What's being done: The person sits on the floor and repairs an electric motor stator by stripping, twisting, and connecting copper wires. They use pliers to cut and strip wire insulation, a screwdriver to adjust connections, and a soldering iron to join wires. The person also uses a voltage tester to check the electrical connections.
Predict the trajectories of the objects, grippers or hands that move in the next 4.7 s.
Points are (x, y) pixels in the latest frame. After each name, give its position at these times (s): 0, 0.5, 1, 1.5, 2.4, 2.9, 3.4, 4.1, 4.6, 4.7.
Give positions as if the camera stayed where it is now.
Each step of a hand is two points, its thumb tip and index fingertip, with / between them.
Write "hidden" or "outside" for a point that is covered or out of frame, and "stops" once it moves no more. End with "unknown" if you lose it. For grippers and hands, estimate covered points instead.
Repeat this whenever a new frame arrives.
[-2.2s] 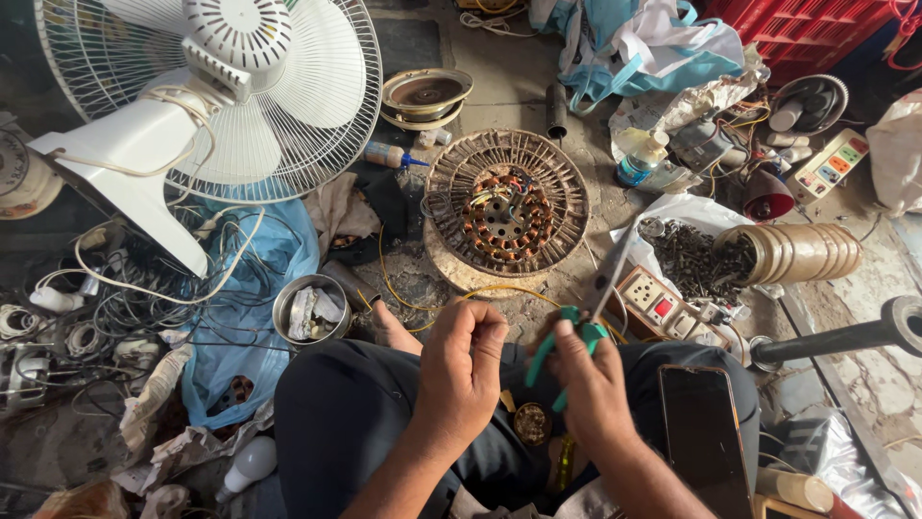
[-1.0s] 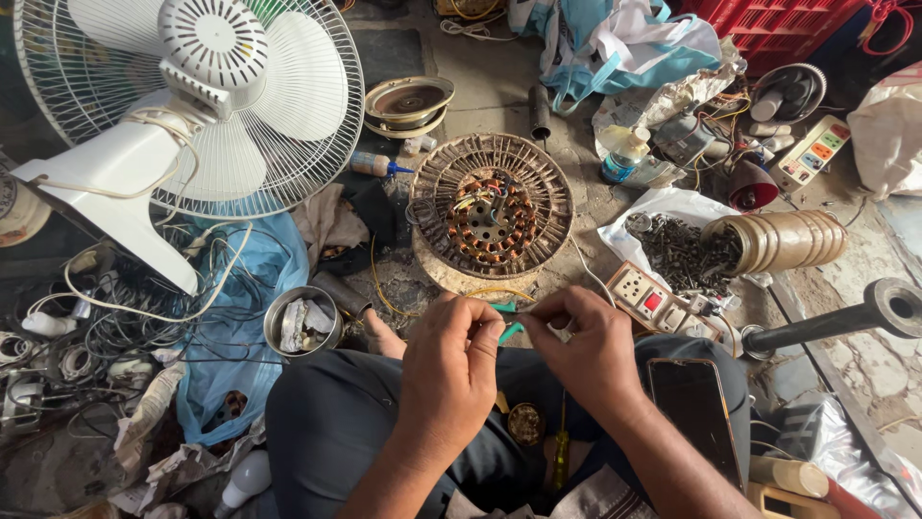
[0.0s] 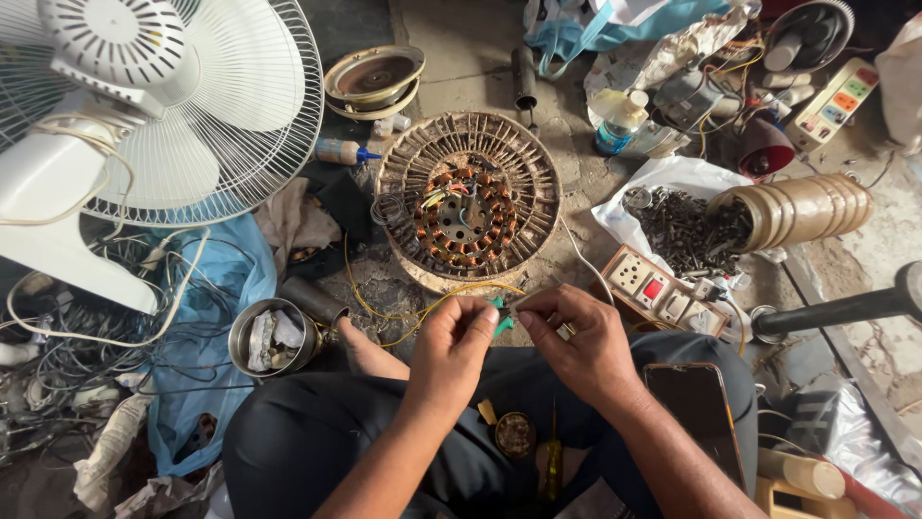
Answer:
yellow tester screwdriver: (553, 456) (553, 456) (553, 456) (553, 456) (553, 456) (553, 456) (553, 456) (553, 456) (571, 382) (574, 368)
small round tin of flux: (516, 432) (516, 432) (516, 432) (516, 432) (516, 432) (516, 432) (516, 432) (516, 432) (553, 470) (551, 472)
left hand: (499, 311)/(498, 313) (496, 319)/(491, 311) (469, 271)/(462, 269) (460, 261)/(454, 260) (449, 246)/(443, 246) (411, 222)/(407, 224) (422, 233)/(417, 237) (429, 238)/(420, 238) (411, 225)/(408, 227) (411, 225)/(407, 229)
right hand: (523, 319)/(526, 310) (509, 322)/(510, 311) (523, 322)/(527, 318) (499, 398)/(499, 397) (533, 284)/(542, 254) (518, 281)/(532, 252) (517, 277)/(527, 246) (511, 360)/(503, 334) (575, 478)/(569, 469) (581, 480)/(574, 468)

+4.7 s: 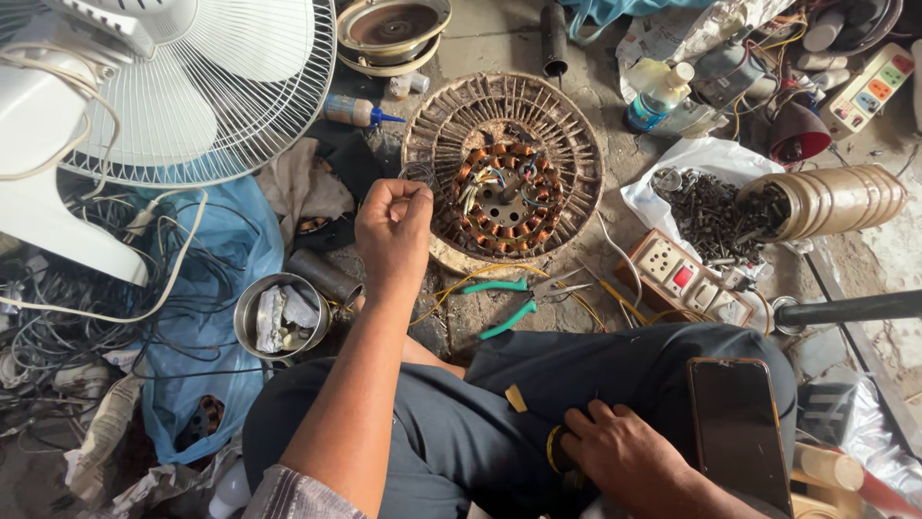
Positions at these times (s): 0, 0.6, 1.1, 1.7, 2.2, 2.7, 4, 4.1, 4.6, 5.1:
yellow tester screwdriver: (595, 343) (616, 257) (544, 230) (520, 246) (515, 254) stops
small round tin of flux: (560, 448) (544, 437) stops
copper-wound motor stator: (507, 198) (492, 190) (488, 181) stops
left hand: (428, 192)/(424, 196) (445, 158)/(444, 154) (455, 159)/(454, 154) (451, 150)/(449, 147) stops
right hand: (588, 456)/(581, 444) (617, 293)/(601, 276) (525, 239)/(541, 229) (493, 252)/(494, 241) (488, 248)/(494, 248) stops

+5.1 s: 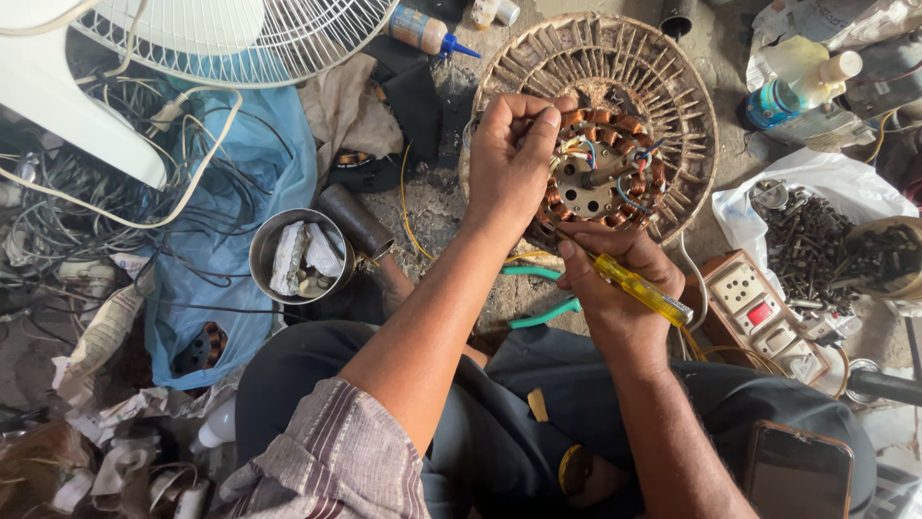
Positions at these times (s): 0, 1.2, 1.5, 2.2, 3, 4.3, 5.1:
yellow tester screwdriver: (628, 281) (630, 279) (642, 279) (665, 257) (655, 254) (667, 256) (663, 258)
right hand: (568, 249)/(578, 250) (572, 244)/(580, 244) (585, 246)/(594, 251) (592, 247)/(602, 243) (584, 248)/(593, 244) stops

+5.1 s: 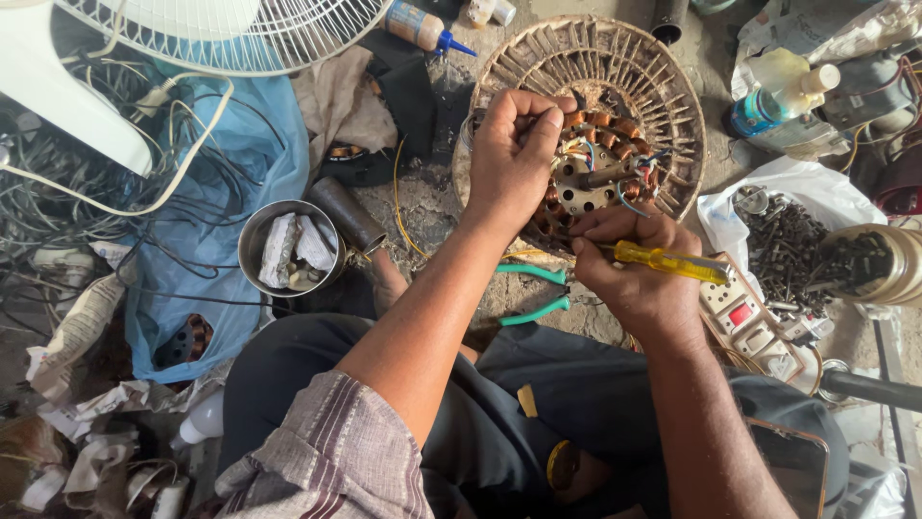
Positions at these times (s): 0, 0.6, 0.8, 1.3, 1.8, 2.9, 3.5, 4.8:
yellow tester screwdriver: (654, 258) (655, 261) (651, 259) (650, 259) (627, 310) (651, 298) (645, 279) hidden
left hand: (556, 112)/(554, 111) (556, 112)/(553, 112) (556, 113)/(553, 113) (557, 111)/(555, 110) (553, 112)/(548, 112) (557, 113)/(554, 111) (555, 112)/(553, 111) (464, 78)/(445, 65)
right hand: (579, 245)/(586, 240) (577, 248)/(586, 244) (577, 248)/(586, 243) (576, 248)/(585, 243) (569, 277)/(588, 273) (589, 254)/(607, 263) (578, 251)/(594, 249) (557, 289)/(567, 277)

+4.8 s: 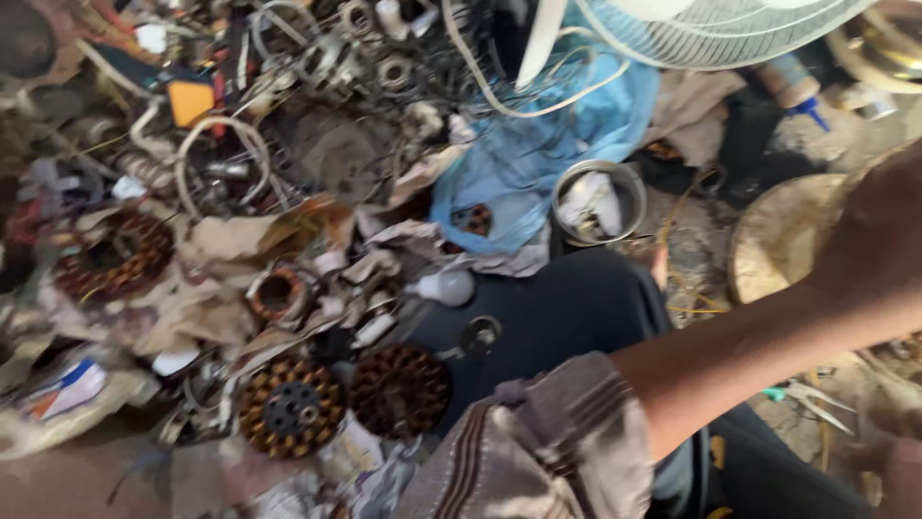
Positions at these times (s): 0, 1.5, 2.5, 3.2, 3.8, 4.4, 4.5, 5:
yellow tester screwdriver: hidden outside (800, 464) (861, 486) (891, 451) (867, 464) (864, 460) (862, 449)
small round tin of flux: hidden (753, 377) (715, 362) (725, 363) (726, 358) (754, 335) stops
left hand: (863, 159)/(847, 143) (775, 345)/(788, 351) (740, 324)/(756, 334) (751, 323)/(760, 326) (752, 320)/(757, 322) (777, 297)/(785, 299) stops
right hand: (814, 370)/(825, 366) outside (769, 436)/(808, 422) (855, 469)/(843, 467) outside/(887, 454) (852, 463)/(874, 448) (849, 457)/(873, 444) (841, 443)/(874, 429)

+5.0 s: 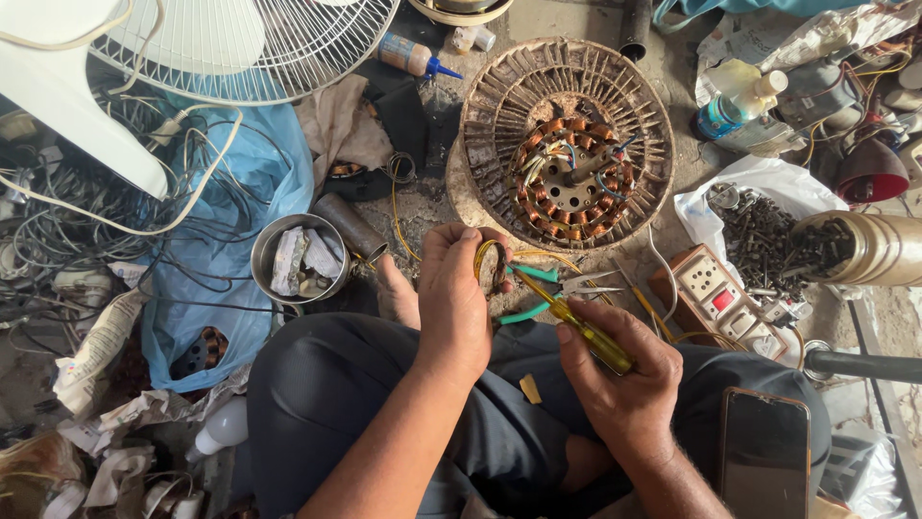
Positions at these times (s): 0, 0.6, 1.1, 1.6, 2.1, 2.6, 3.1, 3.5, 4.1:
yellow tester screwdriver: (579, 326) (564, 316) (579, 316) (598, 282) (592, 282) (591, 283) (586, 279) (585, 279) (570, 275)
small round tin of flux: (491, 267) (493, 267) (490, 265) (514, 271) stops
left hand: (467, 233)/(474, 233) (468, 233)/(475, 235) (466, 234)/(472, 232) (490, 233)/(493, 235) (492, 234)/(494, 236) (489, 236)/(493, 238) stops
right hand: (565, 331)/(578, 303) (581, 327)/(574, 311) (603, 319)/(583, 313) (596, 293)/(599, 263) (587, 290)/(591, 259) (590, 293)/(593, 264) (586, 290)/(584, 259) (587, 293)/(586, 261) (565, 285)/(573, 259)

